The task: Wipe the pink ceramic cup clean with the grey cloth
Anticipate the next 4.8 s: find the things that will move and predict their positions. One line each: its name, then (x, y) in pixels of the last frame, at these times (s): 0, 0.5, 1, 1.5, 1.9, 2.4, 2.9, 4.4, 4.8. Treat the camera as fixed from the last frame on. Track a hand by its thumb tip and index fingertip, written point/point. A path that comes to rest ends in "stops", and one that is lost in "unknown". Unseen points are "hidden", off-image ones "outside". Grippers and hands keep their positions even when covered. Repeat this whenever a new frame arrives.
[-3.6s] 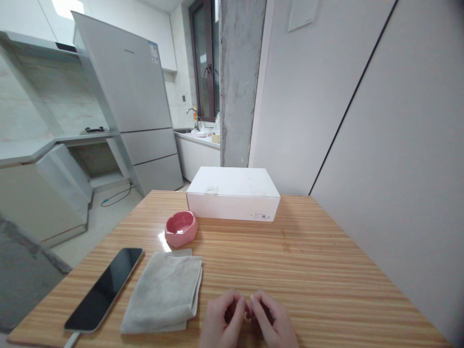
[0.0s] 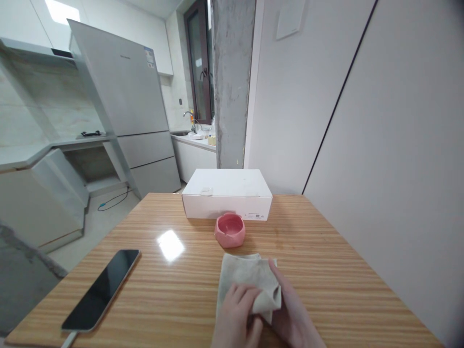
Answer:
pink ceramic cup: (230, 230) (231, 230) (231, 228) (241, 236) (229, 259) (232, 249) hidden (230, 243) (227, 260)
grey cloth: (249, 283) (249, 290) (258, 219) (256, 220) (238, 239) (241, 232) (238, 237) (242, 227) (237, 236)
left hand: (252, 324)/(266, 299) (238, 238)/(228, 216) (240, 239)/(227, 217) (225, 219)/(236, 220) (227, 221)/(241, 230) (232, 229)/(234, 225) unknown
right hand: (264, 262)/(252, 270) (260, 271)/(255, 276) (263, 218)/(260, 217) (257, 224)/(250, 220) (245, 264)/(232, 248) (240, 254)/(229, 246) (234, 258)/(230, 260) (240, 246)/(232, 244) (234, 259)/(230, 260)

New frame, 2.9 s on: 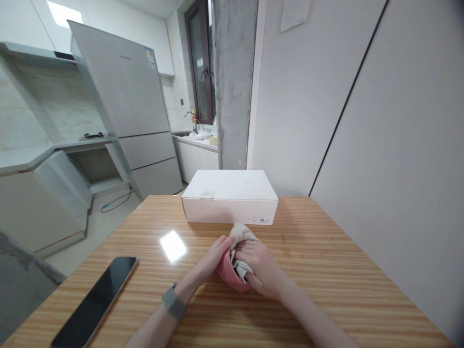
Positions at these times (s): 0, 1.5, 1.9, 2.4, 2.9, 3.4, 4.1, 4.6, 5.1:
pink ceramic cup: hidden (233, 252) (230, 271) (237, 264) (238, 266) (236, 259) (230, 272) (236, 260) (232, 272)
grey cloth: (242, 247) (247, 235) (241, 246) (245, 241) (247, 238) (246, 238) (243, 246) (249, 237) (243, 245)
right hand: (238, 271)/(233, 271) (243, 255)/(235, 254) (238, 271)/(233, 272) (241, 259)/(242, 266) (243, 253)/(243, 263) (241, 253)/(238, 260) (238, 264)/(235, 269) (243, 249)/(240, 258) (238, 263)/(238, 272)

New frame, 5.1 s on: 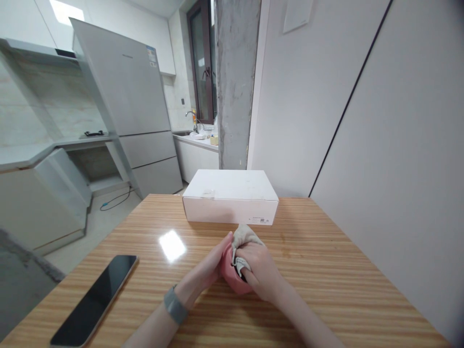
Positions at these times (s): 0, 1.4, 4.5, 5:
pink ceramic cup: (232, 272) (240, 264) hidden (248, 249)
grey cloth: (244, 245) (250, 238) (246, 245) (260, 230)
right hand: (238, 262)/(238, 271) (247, 250)/(249, 263) (244, 267)/(244, 277) (261, 240)/(259, 255)

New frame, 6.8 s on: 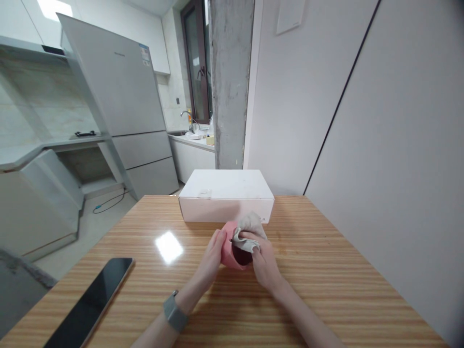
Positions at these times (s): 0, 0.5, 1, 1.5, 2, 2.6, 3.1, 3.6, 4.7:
pink ceramic cup: (235, 246) (232, 243) (232, 255) (237, 254) (241, 246) (241, 262) (239, 248) (238, 269) (238, 260)
grey cloth: (249, 232) (263, 233) (255, 254) (256, 246) (259, 237) (259, 245) (259, 240) (259, 250) (259, 247)
left hand: (226, 229)/(234, 231) (218, 225)/(235, 228) (221, 228)/(241, 238) (224, 230)/(239, 235) (225, 230)/(242, 231) (227, 233)/(243, 243) (234, 239)/(240, 234) (229, 238)/(240, 246) (225, 233)/(240, 241)
right hand: (247, 242)/(236, 240) (269, 222)/(260, 219) (246, 235)/(241, 237) (250, 232)/(245, 235) (257, 231)/(250, 229) (255, 232)/(247, 232) (257, 239)/(250, 233) (253, 235)/(247, 237) (256, 233)/(248, 233)

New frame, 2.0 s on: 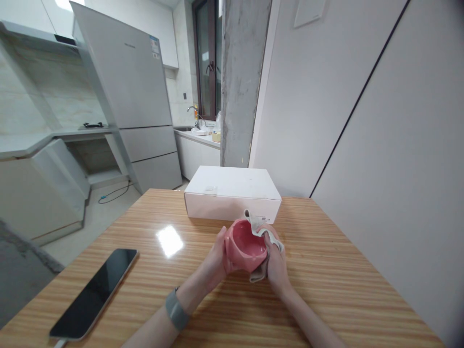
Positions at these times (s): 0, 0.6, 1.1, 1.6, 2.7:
pink ceramic cup: (246, 246) (245, 262) (244, 247) (243, 269) (243, 259)
grey cloth: (266, 238) (265, 246) (265, 241) (266, 251) (265, 248)
left hand: (230, 229)/(248, 231) (232, 232)/(248, 242) (239, 239)/(245, 234) (234, 237)/(245, 245) (230, 231)/(245, 240)

